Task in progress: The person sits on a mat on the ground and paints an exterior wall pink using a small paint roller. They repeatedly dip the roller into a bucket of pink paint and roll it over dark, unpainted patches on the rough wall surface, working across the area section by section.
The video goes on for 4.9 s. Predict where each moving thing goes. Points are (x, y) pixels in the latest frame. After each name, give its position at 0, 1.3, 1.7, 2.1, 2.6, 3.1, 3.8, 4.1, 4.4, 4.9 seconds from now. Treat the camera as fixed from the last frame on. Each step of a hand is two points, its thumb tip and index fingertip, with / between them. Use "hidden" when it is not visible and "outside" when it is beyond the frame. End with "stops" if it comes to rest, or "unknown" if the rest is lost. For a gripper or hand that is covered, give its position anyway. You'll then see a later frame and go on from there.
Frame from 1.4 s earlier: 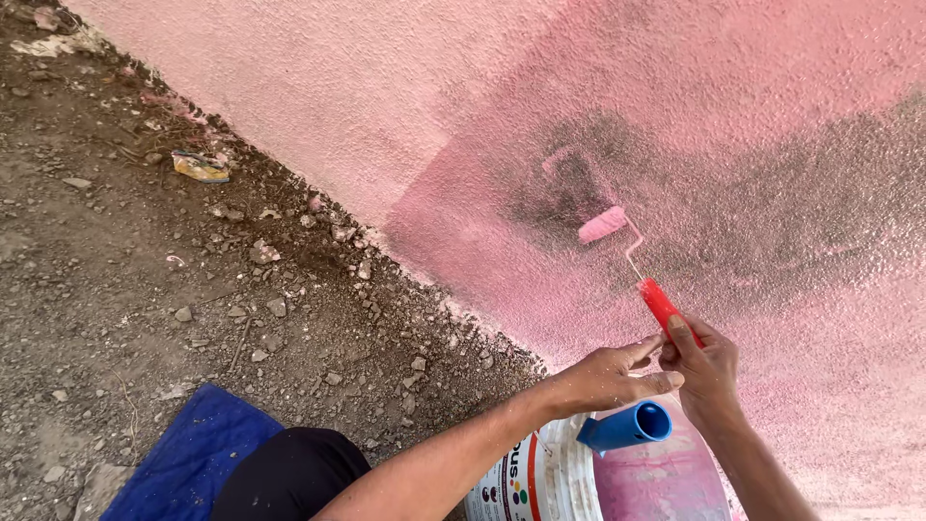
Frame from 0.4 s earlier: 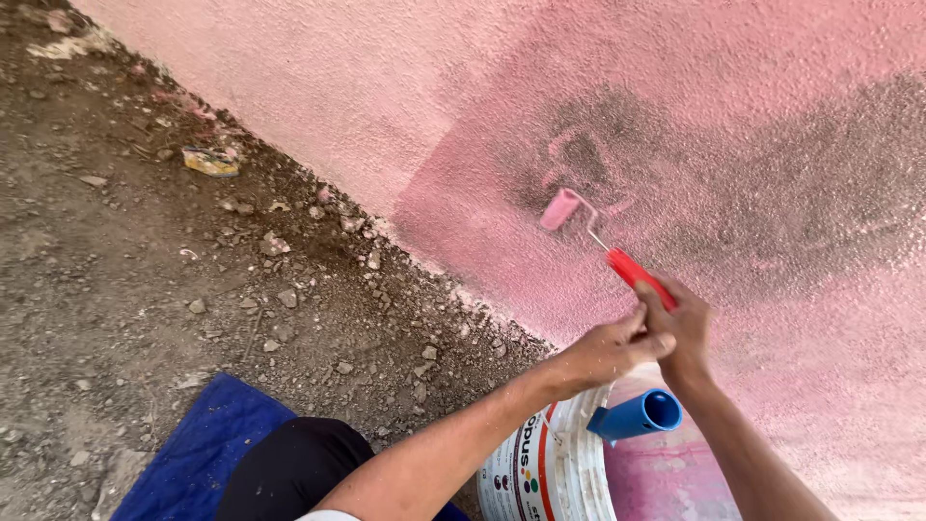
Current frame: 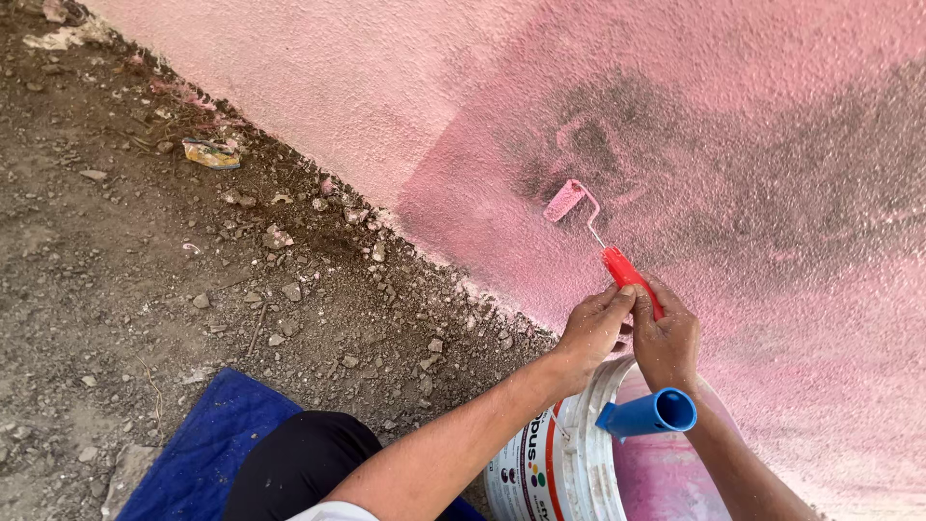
small paint roller with red handle: (599, 240) (560, 251) (554, 239) (558, 234) (565, 204) (618, 166) (617, 181) (619, 158) (600, 156) (585, 156)
left hand: (625, 292)/(640, 295) (560, 298)/(542, 289) (545, 280)/(524, 266) (550, 270)/(531, 251) (550, 249)/(524, 231) (593, 216)/(562, 215) (597, 232)/(574, 231) (595, 211)/(571, 208) (587, 214)/(562, 210) (577, 203)/(554, 202)
right hand: (635, 293)/(638, 276) (719, 368)/(698, 362) (743, 373)/(714, 365) (755, 370)/(723, 366) (756, 373)/(725, 365) (738, 372)/(716, 368) (738, 368)/(715, 366) (727, 368)/(710, 366) stops

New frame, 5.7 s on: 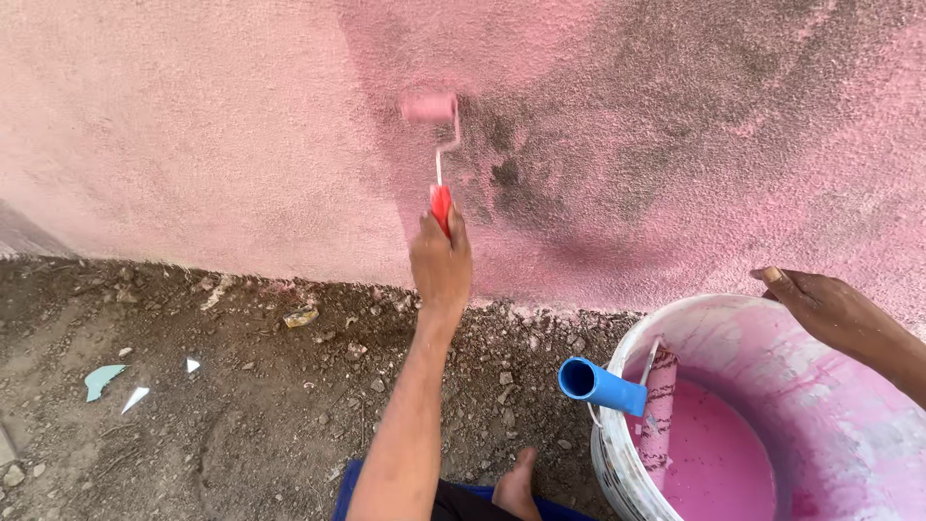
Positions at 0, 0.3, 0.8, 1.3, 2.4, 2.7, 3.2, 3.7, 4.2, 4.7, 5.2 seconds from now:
small paint roller with red handle: (438, 166) (483, 227) (561, 209) (568, 207) (528, 208) (434, 203) (554, 225) (467, 173) (494, 166) (526, 176) (460, 157)
left hand: (455, 215)/(449, 230) (495, 266)/(488, 270) (562, 263)/(575, 256) (578, 252)/(600, 259) (582, 257)/(603, 248) (475, 231)/(485, 213) (608, 273)/(618, 263) (512, 231)/(526, 199) (566, 258)/(541, 203) (603, 279)/(568, 210) (541, 244)/(512, 191)
right hand: (770, 276)/(765, 278) (772, 275)/(766, 275) (696, 274)/(690, 246) (570, 268)/(570, 258) (538, 248)/(553, 231) (455, 228)/(468, 212) (564, 261)/(577, 247) (482, 205)/(504, 212) (508, 197)/(538, 204) (531, 204)/(561, 212) (481, 186)/(503, 179)

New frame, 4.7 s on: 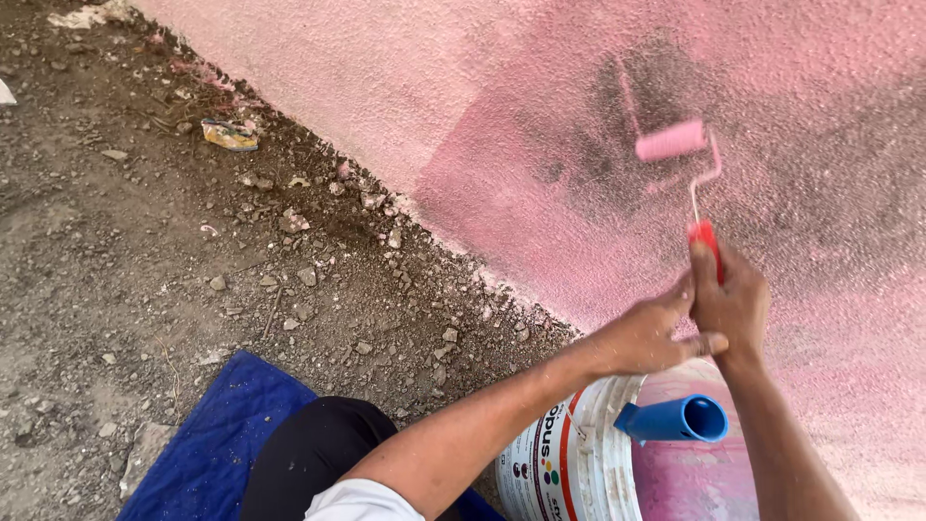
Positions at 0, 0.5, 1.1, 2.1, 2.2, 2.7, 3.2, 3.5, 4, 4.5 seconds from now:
small paint roller with red handle: (694, 205) (655, 143) (699, 223) (730, 96) (727, 76) (817, 175) (808, 40) (881, 166) (832, 20) (873, 184)
left hand: (731, 346)/(699, 257) (711, 289)/(679, 211) (749, 381)/(715, 278) (772, 342)/(749, 251) (771, 338)/(758, 251) (787, 368)/(785, 273) (772, 358)/(761, 275) (777, 371)/(774, 283) (765, 350)/(762, 265) (787, 378)/(789, 285)
right hand: (693, 237)/(692, 255) (665, 189)/(669, 191) (702, 261)/(709, 285) (746, 145)/(746, 185) (747, 132)/(740, 146) (826, 225)/(837, 212) (823, 87)/(821, 102) (887, 207)/(869, 225) (845, 70)/(843, 122) (895, 237)/(897, 231)

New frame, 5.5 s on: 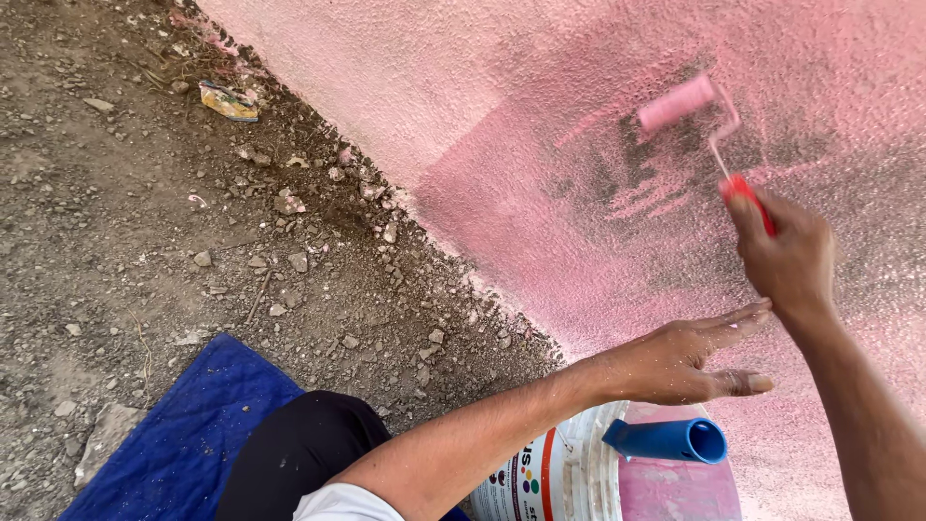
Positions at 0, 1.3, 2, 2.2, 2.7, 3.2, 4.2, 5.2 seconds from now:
small paint roller with red handle: (722, 162) (671, 175) (615, 203) (598, 177) (671, 285) (741, 234) (815, 232) (871, 248)
left hand: (765, 389)/(765, 310) (738, 304)/(722, 253) (753, 321)/(744, 284) (735, 297)/(729, 268) (774, 345)/(762, 318) (752, 326)/(742, 294) (759, 343)/(751, 306) (759, 353)/(750, 319)
right hand: (730, 198)/(730, 200) (689, 214)/(694, 207) (631, 234)/(643, 219) (620, 217)/(628, 208) (700, 335)/(703, 309) (755, 262)/(754, 255) (821, 268)/(827, 262) (876, 282)/(858, 292)

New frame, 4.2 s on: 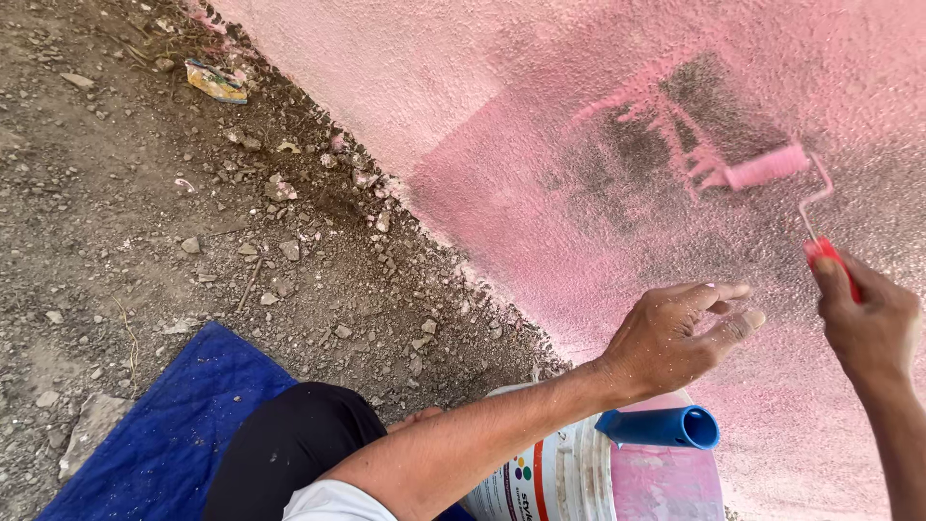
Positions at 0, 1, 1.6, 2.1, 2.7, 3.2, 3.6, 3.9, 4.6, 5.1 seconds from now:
small paint roller with red handle: (809, 224) (862, 240) (879, 127) (614, 198) (620, 190) (580, 159) (692, 221) (625, 155) (682, 134) (739, 238)
left hand: (759, 332)/(749, 295) (757, 342)/(747, 308) (743, 324)/(735, 295) (753, 316)/(737, 309) (734, 295)/(719, 294) (739, 302)/(725, 303) (746, 297)/(730, 298) (748, 314)/(731, 311) (743, 320)/(725, 323) (737, 305)/(723, 311)
right hand: (814, 260)/(818, 254) (866, 274)/(847, 284) (891, 176)/(860, 180) (649, 233)/(644, 210) (648, 214)/(659, 209) (608, 188)/(618, 190) (710, 252)/(728, 245) (657, 190)/(665, 188) (704, 177)/(715, 187) (752, 274)/(758, 279)

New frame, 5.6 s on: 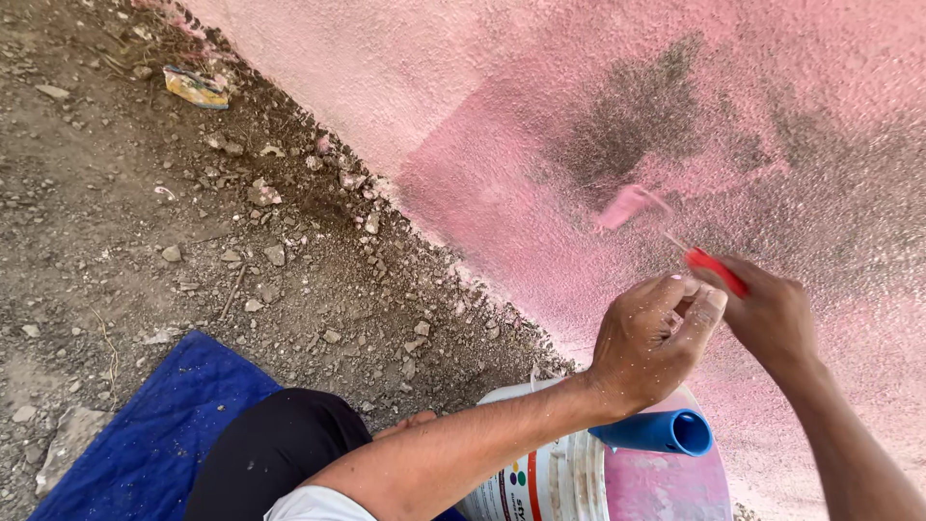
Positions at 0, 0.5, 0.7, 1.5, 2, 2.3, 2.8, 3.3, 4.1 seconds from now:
small paint roller with red handle: (676, 242) (674, 201) (643, 147) (616, 227) (763, 339) (842, 354) outside outside outside
left hand: (718, 300)/(709, 300) (714, 311)/(702, 312) (700, 295)/(687, 301) (700, 321)/(695, 321) (691, 327)/(689, 332) (683, 321)/(682, 330) (682, 315)/(678, 327) (691, 317)/(686, 332) (686, 327)/(681, 340)
right hand: (702, 277)/(714, 258) (682, 234)/(691, 228) (659, 192)/(667, 191) (638, 264)/(650, 252) (773, 374)/(777, 372) (841, 396)/(808, 393) outside outside/(892, 339) outside/(900, 309)

